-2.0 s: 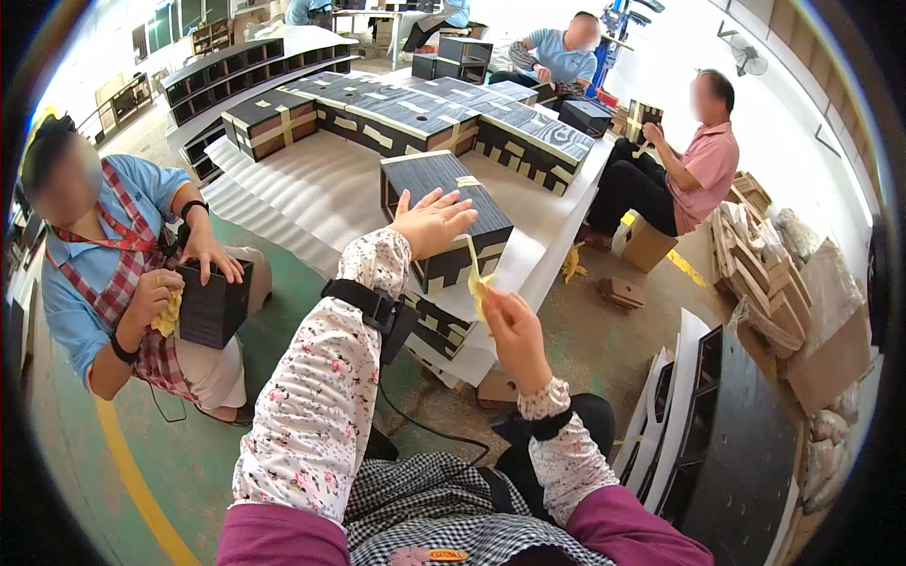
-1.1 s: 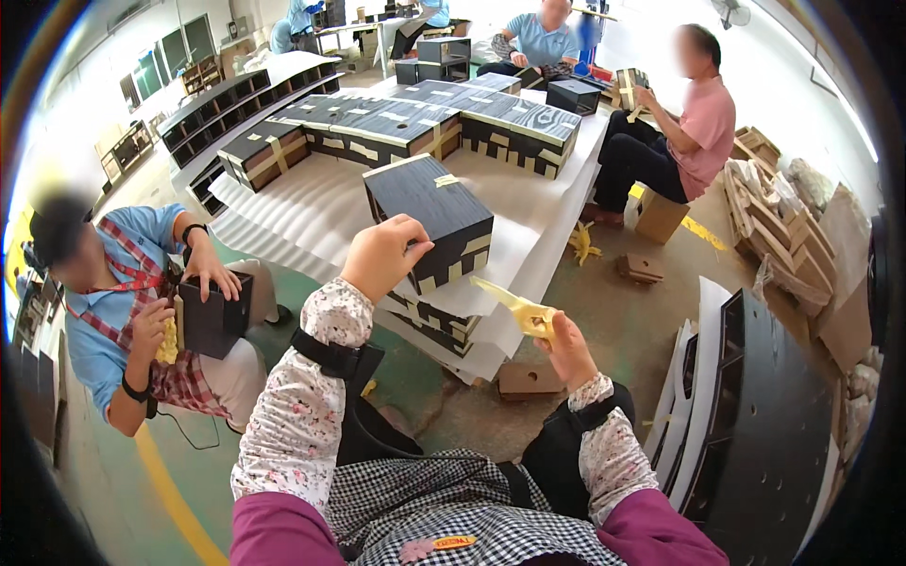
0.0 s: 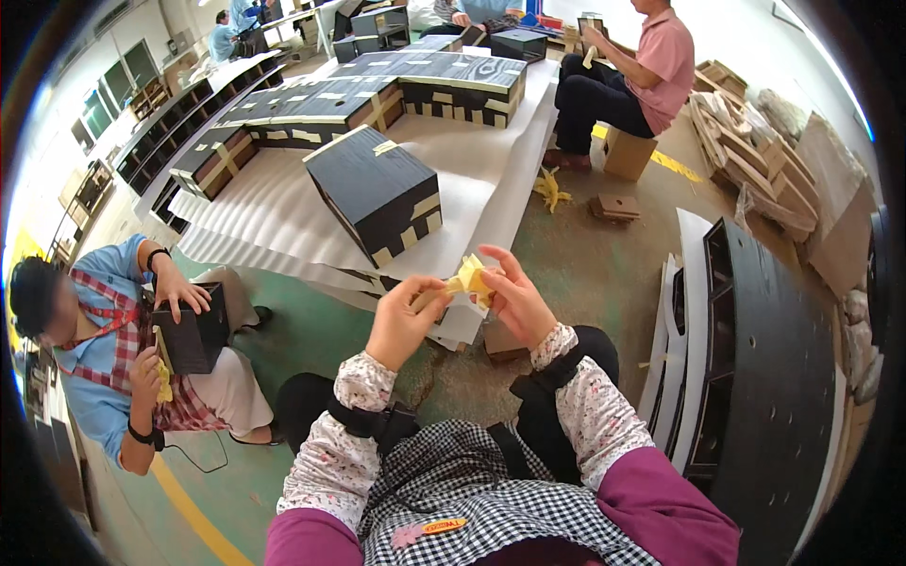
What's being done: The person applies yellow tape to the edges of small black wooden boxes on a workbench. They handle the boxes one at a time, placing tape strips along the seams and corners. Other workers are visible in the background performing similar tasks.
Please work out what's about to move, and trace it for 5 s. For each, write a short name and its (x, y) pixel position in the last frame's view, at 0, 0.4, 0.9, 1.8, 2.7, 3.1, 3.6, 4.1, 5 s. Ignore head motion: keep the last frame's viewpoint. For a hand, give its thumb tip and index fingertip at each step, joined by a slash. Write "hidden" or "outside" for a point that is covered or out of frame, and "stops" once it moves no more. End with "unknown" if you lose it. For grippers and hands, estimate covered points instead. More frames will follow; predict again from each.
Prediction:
wad of yellow masking tape: (471, 279) (481, 273) (471, 276) (455, 281) (461, 268) (428, 133) (408, 199) (442, 283) hidden
left hand: (445, 300)/(440, 290) (439, 298)/(427, 292) (451, 319)/(442, 304) (333, 209)/(348, 207) (404, 211)/(369, 158) (381, 223)/(377, 176) (398, 217)/(375, 172) (397, 219)/(375, 172) (397, 215)/(367, 158)
right hand: (492, 271)/(482, 257) (500, 262)/(507, 242) (458, 305)/(453, 301) (470, 283)/(459, 277) (479, 273)/(471, 278) (448, 147)/(451, 144) (431, 210)/(438, 213) (451, 300)/(446, 288) (396, 178)/(400, 182)

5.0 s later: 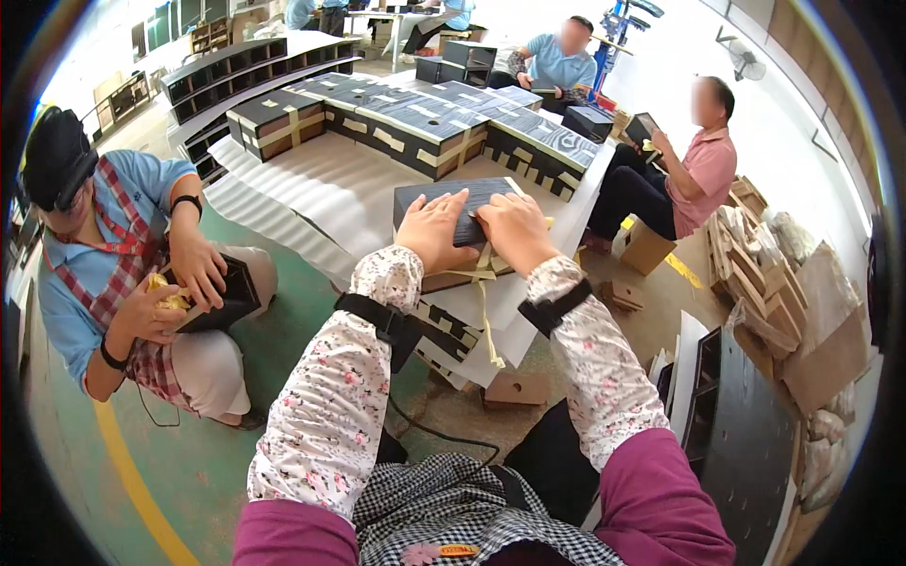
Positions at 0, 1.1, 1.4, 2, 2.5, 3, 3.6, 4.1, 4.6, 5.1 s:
small black wooden box: (467, 231) (461, 227) (466, 227) (469, 227) (464, 216) (461, 208) (462, 207) (462, 211) (462, 212) (471, 220)
wad of yellow masking tape: hidden hidden hidden (521, 377) (600, 350) (477, 275) (514, 210) (568, 224) (611, 225) (449, 301)
brown board with a hole: (467, 272) (476, 265) (466, 269) (476, 263) (468, 229) (467, 213) (466, 211) (469, 213) (466, 217) (477, 233)
left hand: (474, 253)/(461, 190) (475, 250)/(463, 194) (477, 249)/(463, 195) (476, 240)/(458, 194) (460, 210)/(441, 177) (459, 196)/(438, 173) (459, 192)/(442, 173) (461, 197)/(443, 173) (462, 200)/(444, 176) (471, 220)/(450, 184)
right hand: (485, 220)/(486, 224) (498, 217)/(503, 219) (495, 247)/(501, 246) (515, 382)/(513, 363) (621, 326)/(595, 310) (476, 268)/(476, 281) (507, 232)/(526, 205) (572, 207)/(566, 208) (622, 207)/(609, 193) (442, 313)/(450, 310)

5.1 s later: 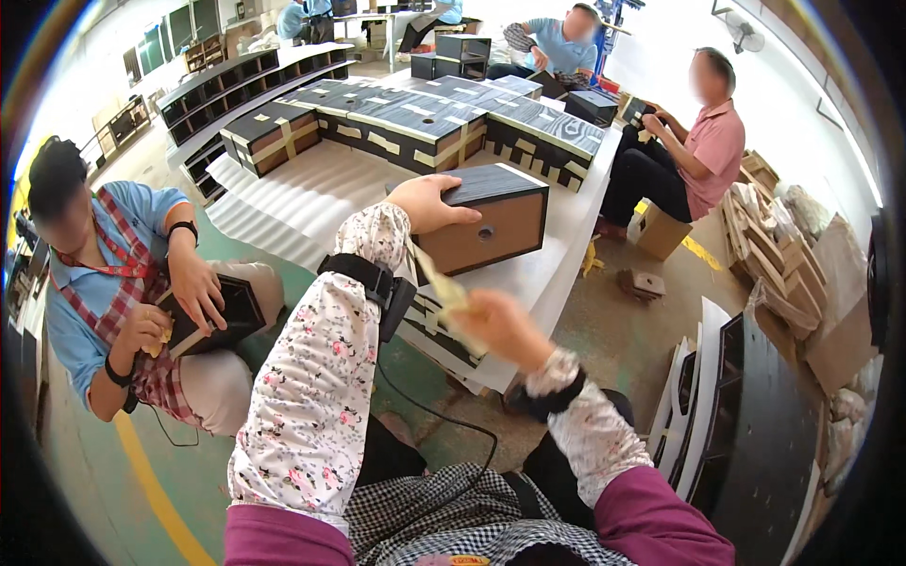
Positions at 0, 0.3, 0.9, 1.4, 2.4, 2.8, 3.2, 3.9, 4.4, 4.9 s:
small black wooden box: (478, 219) (481, 226) (481, 227) (481, 223) (489, 229) (488, 234) (486, 227) (496, 232) stops
wad of yellow masking tape: (459, 308) (381, 412) (522, 333) (480, 310) (518, 424) (522, 409) (532, 367) (603, 316) (583, 324) (590, 330)
brown board with a hole: (483, 235) (507, 259) (523, 260) (534, 257) (545, 391) stops
left hand: (477, 220)/(453, 183) (492, 245)/(474, 193) (485, 246)/(469, 194) (483, 239)/(464, 191) (473, 231)/(459, 184) (465, 235)/(458, 188) (457, 234)/(468, 193) (481, 273)/(496, 242) (552, 305)/(558, 295) (545, 328)/(549, 312)
right hand: (451, 323)/(460, 318) (398, 415)/(398, 404) (514, 308)/(518, 319) (468, 282)/(480, 254) (512, 423)/(520, 418) (525, 393)/(529, 398) (545, 338)/(538, 346) (635, 292)/(621, 298) (624, 294)/(608, 303) (631, 296)/(614, 304)

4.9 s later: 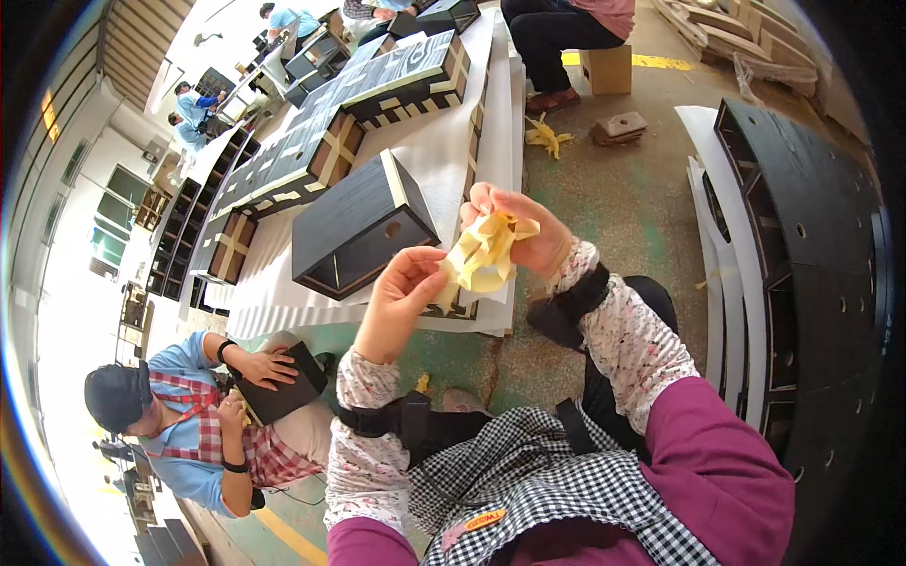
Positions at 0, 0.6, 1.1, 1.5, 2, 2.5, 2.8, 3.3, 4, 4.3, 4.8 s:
small black wooden box: (362, 224) (362, 224) (362, 224) (365, 222) (360, 235) (356, 241) (362, 239) stops
wad of yellow masking tape: (484, 252) (493, 311) (509, 303) (515, 281) (552, 209) (513, 121) (533, 127) (546, 125) (514, 125) (543, 136) (532, 158)
left hand: (442, 277)/(443, 257) (424, 294)/(433, 276) (428, 262)/(432, 231) (372, 234)/(365, 189) (362, 250)/(365, 204) (364, 238)/(370, 205) (374, 240)/(370, 203) (372, 236)/(373, 203) stops
right hand: (496, 193)/(489, 212) (478, 197)/(474, 193) (453, 227)/(445, 253) (463, 215)/(452, 216) (453, 183)/(448, 174) (425, 167)/(419, 165) (419, 153)/(407, 150) (434, 160)/(428, 157) (425, 157)/(406, 153) (451, 168)/(436, 169) (439, 171)/(419, 162)

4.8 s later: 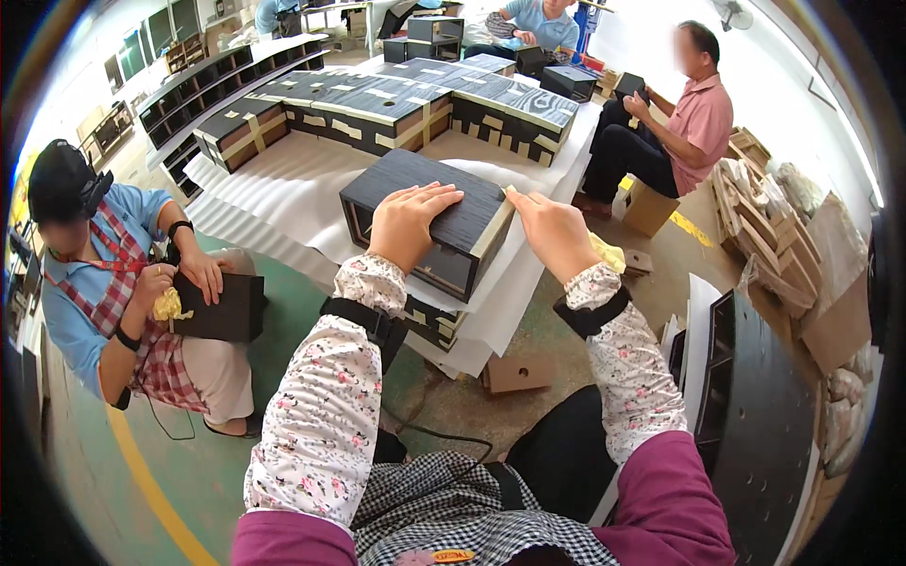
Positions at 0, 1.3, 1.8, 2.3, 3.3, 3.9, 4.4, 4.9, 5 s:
wad of yellow masking tape: (606, 255) (515, 450) (547, 284) (507, 277) (515, 284) (551, 328) (550, 331) (544, 320) (556, 317)
left hand: (430, 220)/(457, 195) (432, 224)/(458, 196) (427, 220)/(457, 192) (428, 220)/(457, 195) (433, 218)/(460, 194) (433, 217)/(457, 192) (440, 229)/(462, 191) (437, 221)/(455, 190) (450, 211)/(464, 192)
right hand: (527, 213)/(514, 194) (501, 420)/(487, 395) (570, 213)/(562, 210) (518, 207)/(515, 200) (523, 212)/(520, 204) (580, 261)/(568, 254) (579, 267)/(571, 262) (576, 261)/(567, 257) (585, 262)/(577, 254)

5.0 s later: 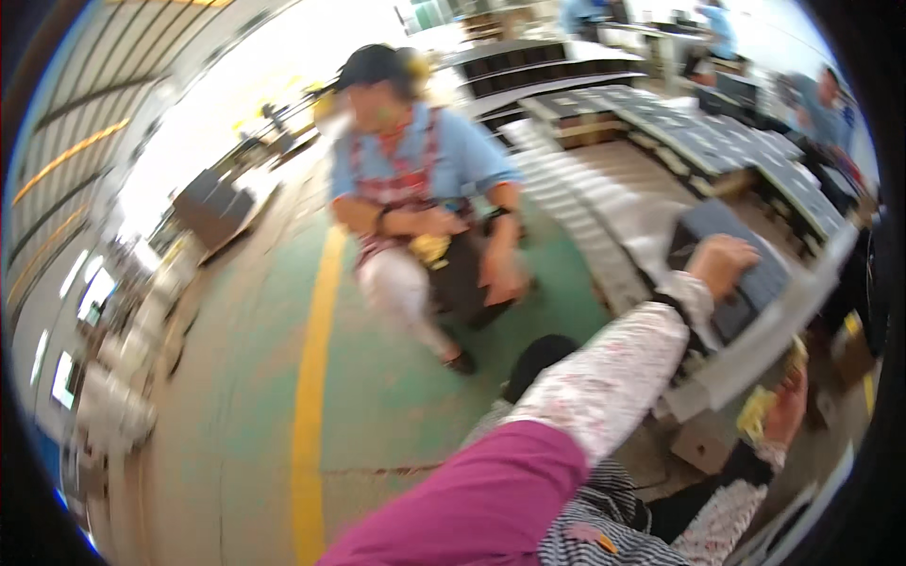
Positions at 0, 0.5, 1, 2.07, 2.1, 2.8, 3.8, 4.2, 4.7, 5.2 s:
wad of yellow masking tape: (757, 412) (750, 396) (746, 387) (756, 371) (754, 372) (758, 368) (734, 391) (753, 377) (778, 407) (768, 410)
left hand: (739, 271)/(753, 260) (747, 279)/(758, 264) (746, 283)/(757, 273) (747, 281)/(756, 269) (747, 280)/(756, 268) (729, 310)/(754, 277) (741, 390)/(738, 368) (751, 362)/(725, 370) (728, 340)/(721, 326) (745, 326)/(730, 315)
right hand: (800, 373)/(798, 364) (794, 353)/(789, 342) (792, 352)/(789, 339) (785, 349)/(792, 332) (784, 349)/(793, 332) (813, 341)/(807, 319) (794, 356)/(791, 337) (778, 356)/(774, 335) (820, 376)/(815, 354) (815, 373)/(801, 352)

